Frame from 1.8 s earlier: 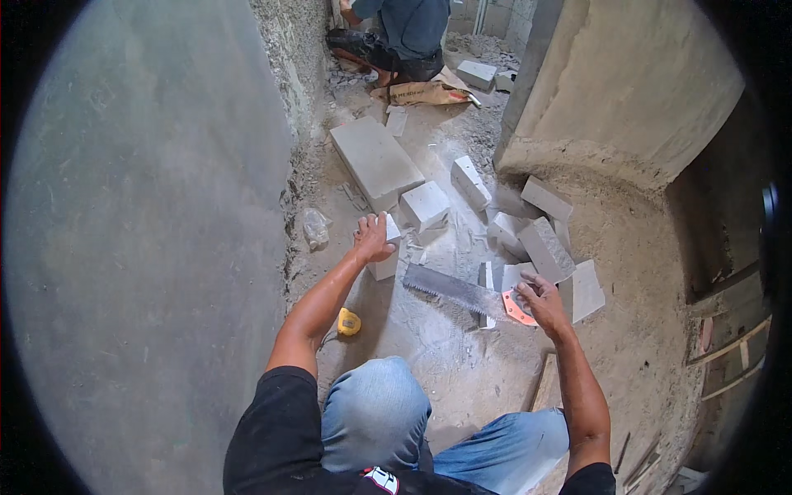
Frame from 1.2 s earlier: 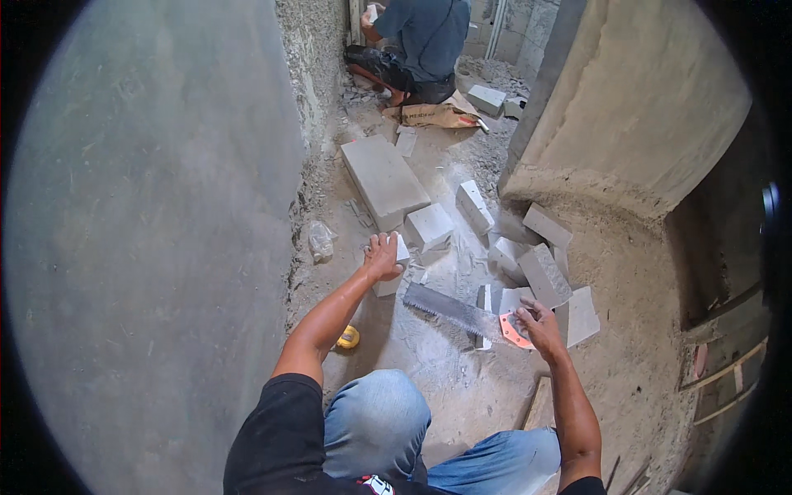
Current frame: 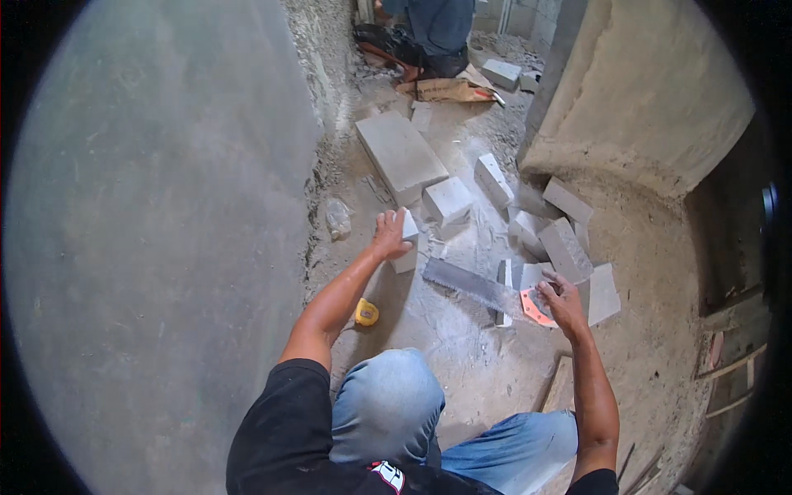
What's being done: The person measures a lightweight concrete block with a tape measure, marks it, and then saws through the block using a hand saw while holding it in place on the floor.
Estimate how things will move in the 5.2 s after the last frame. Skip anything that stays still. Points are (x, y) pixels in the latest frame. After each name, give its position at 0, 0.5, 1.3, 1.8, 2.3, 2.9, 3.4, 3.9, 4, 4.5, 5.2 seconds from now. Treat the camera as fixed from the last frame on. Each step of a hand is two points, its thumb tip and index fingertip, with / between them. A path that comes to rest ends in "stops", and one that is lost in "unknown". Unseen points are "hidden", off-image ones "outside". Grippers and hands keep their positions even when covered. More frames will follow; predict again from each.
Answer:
yellow tape measure: (366, 313) (366, 313) (366, 313) (366, 313) (366, 313) (366, 313) (366, 313) (366, 313) (366, 313) (366, 313) (386, 293)
narrow light concrete block: (406, 245) (407, 247) (410, 246) (413, 246) (415, 246) (411, 247) (413, 262) (404, 267) (399, 269) (411, 278) (411, 278)
left hand: (411, 246)/(404, 209) (412, 248)/(402, 210) (413, 248)/(403, 211) (413, 250)/(404, 211) (414, 249)/(406, 210) (408, 245)/(399, 206) (410, 241)/(406, 230) (398, 243)/(393, 242) (388, 248)/(381, 245) (386, 295)/(362, 282) (387, 304)/(382, 289)
right hand: (542, 285)/(545, 274) (543, 288)/(546, 277) (543, 287)/(545, 277) (546, 286)/(549, 276) (547, 284)/(550, 272) (547, 283)/(551, 273) (548, 286)/(550, 276) (536, 289)/(539, 281) (527, 286)/(530, 278) (521, 289)/(525, 281) (416, 287)/(418, 287)

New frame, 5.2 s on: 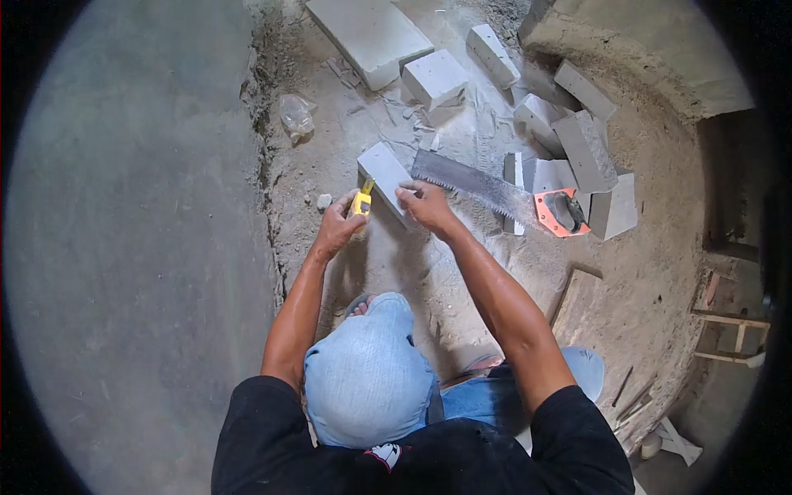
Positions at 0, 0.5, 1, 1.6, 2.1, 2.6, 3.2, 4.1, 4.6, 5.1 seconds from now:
hand saw with orange handle: (499, 196) (499, 196) (499, 196) (499, 196) (499, 196) (499, 196) (499, 196) (499, 194) (502, 198) (471, 197)
yellow tape measure: (360, 204) (364, 185) (350, 189) (343, 191) (350, 191) (330, 189) (337, 183) (334, 181) (341, 181) (316, 178)
left hand: (364, 217)/(356, 195) (366, 182)/(376, 176) (355, 184)/(366, 180) (358, 180)/(362, 183) (369, 178)/(367, 184) (351, 178)/(351, 181) (353, 178)/(349, 177) (355, 172)/(348, 175) (356, 170)/(349, 173) (337, 172)/(335, 170)
right hand: (398, 191)/(400, 187) (380, 161)/(381, 174) (383, 160)/(382, 171) (378, 166)/(380, 180) (384, 167)/(387, 179) (399, 208)/(410, 195) (474, 200)/(493, 185) (537, 233)/(558, 220) (567, 219)/(597, 217) (550, 230)/(553, 218)

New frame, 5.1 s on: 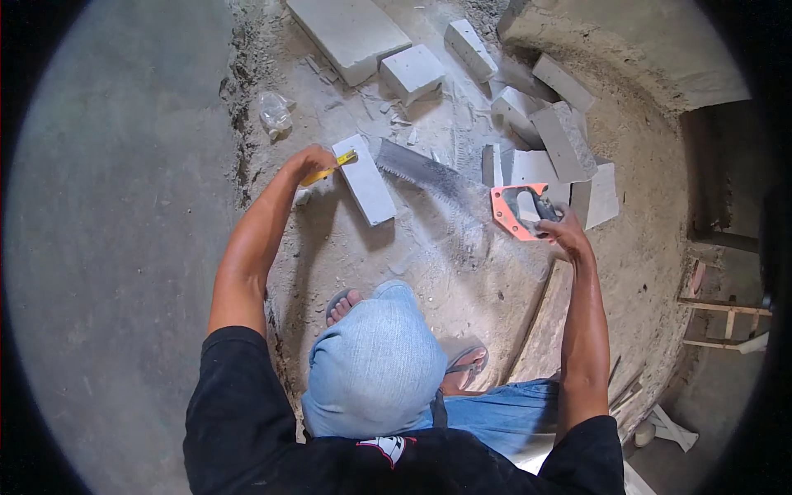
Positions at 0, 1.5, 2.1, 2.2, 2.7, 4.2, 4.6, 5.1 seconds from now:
hand saw with orange handle: (463, 192) (465, 225) (484, 244) stops
yellow tape measure: (314, 176) (372, 188) (379, 223) (377, 219) (367, 195) (356, 176) stops
narrow light concrete block: (364, 181) (401, 182) (391, 179) (384, 179) (368, 190) (339, 226) stops
wide light concrete block: (564, 141) (564, 141) (585, 150) (579, 147) (569, 149) (409, 183) stops
left hand: (334, 170)/(333, 169) (374, 192)/(372, 191) (378, 224)/(379, 219) (367, 226)/(369, 221) (365, 195)/(367, 192) (376, 167)/(375, 168) (376, 173)/(372, 171) (370, 170)/(373, 170)
right hand: (541, 226)/(544, 215) (489, 301)/(492, 285) (573, 184)/(604, 168) (566, 181)/(599, 163) (567, 172)/(567, 173) (424, 209)/(438, 209) (495, 250)/(503, 238) (508, 310)/(520, 292)

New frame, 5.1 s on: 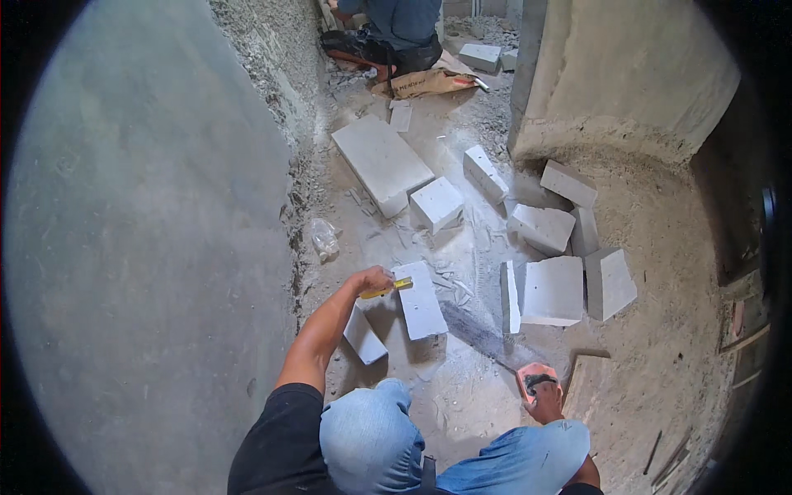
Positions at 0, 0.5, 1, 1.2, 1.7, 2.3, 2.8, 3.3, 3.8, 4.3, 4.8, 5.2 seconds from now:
hand saw with orange handle: (497, 349) (507, 347) (548, 344) (550, 324) (526, 224) (485, 231) (472, 241) (470, 245) (465, 263) (460, 264) (467, 281) (453, 286)
yellow tape measure: (375, 292) (375, 290) (394, 294) (380, 286) (396, 291) (388, 290) (385, 290) (382, 289) (389, 290) stops
left hand: (391, 287)/(394, 287) (392, 287)/(395, 285) (408, 289)/(410, 290) (393, 285)/(396, 284) (410, 286)/(410, 285) (403, 283)/(403, 285) stops
right hand: (524, 404)/(535, 387) (536, 406)/(542, 395) (584, 395)/(591, 389) (594, 387)/(602, 385) (581, 291)/(583, 289) (510, 304)/(510, 309) (499, 317)/(499, 316) (496, 321)/(495, 320) (487, 328)/(487, 327) (484, 331)/(484, 333) (479, 338)/(482, 345) (473, 342)/(476, 349)

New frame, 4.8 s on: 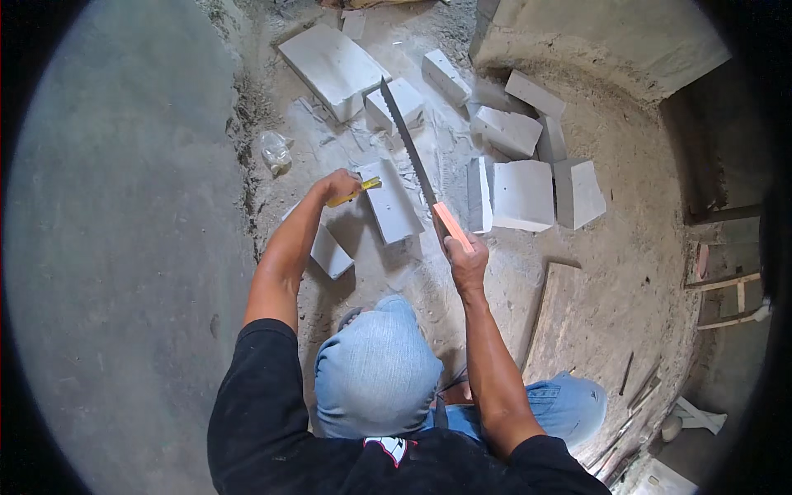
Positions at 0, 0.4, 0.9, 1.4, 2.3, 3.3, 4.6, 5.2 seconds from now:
hand saw with orange handle: (423, 177) (409, 183) (392, 186) (389, 196) (395, 206) (389, 216) (388, 230) (394, 236)
yellow tape measure: (343, 198) (338, 197) (329, 196) (330, 196) (339, 196) (328, 195) (302, 188) (316, 190)
wide light concrete block: (391, 202) (391, 202) (391, 202) (391, 202) (391, 202) (391, 202) (391, 202) (376, 193)
left hand: (346, 190)/(346, 191) (352, 187)/(352, 191) (350, 187)/(348, 189) (345, 190)/(345, 190) (352, 194)/(350, 194) (341, 192)/(339, 190) (298, 166)/(291, 166) (369, 212)/(356, 203)
right hand: (443, 236)/(447, 245) (437, 242)/(441, 250) (424, 247)/(427, 253) (415, 249)/(419, 258) (415, 259)/(420, 269) (413, 273)/(418, 283) (413, 297)/(418, 305) (417, 300)/(424, 309)

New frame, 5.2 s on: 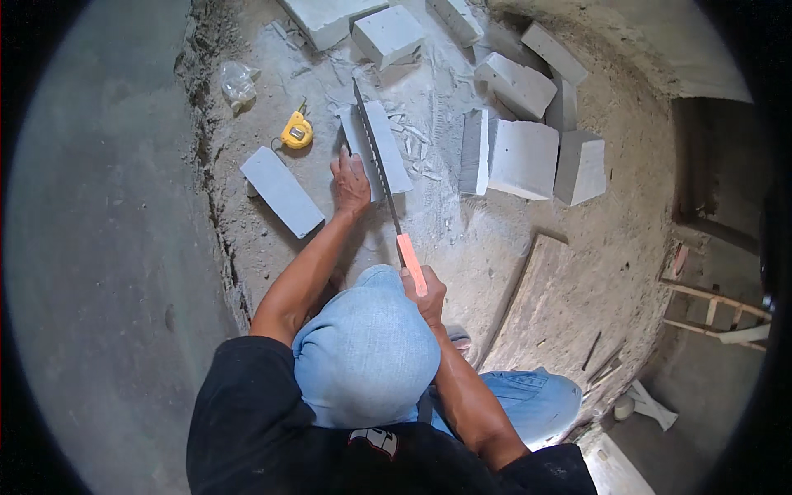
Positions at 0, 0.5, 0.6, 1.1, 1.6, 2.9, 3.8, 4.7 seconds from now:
hand saw with orange handle: (389, 196) (387, 193) (391, 193) (386, 194) (390, 179) (392, 195) (401, 190) (404, 181)
wide light concrete block: (375, 151) (383, 126) (386, 123) (380, 125) (384, 132) (387, 130) (391, 128) (399, 123)
right hand: (407, 272)/(414, 281) (407, 272)/(412, 281) (410, 274)/(415, 282) (406, 270)/(412, 278) (411, 253)/(414, 258) (405, 264)/(410, 268) (415, 254)/(419, 260) (432, 260)/(435, 262)

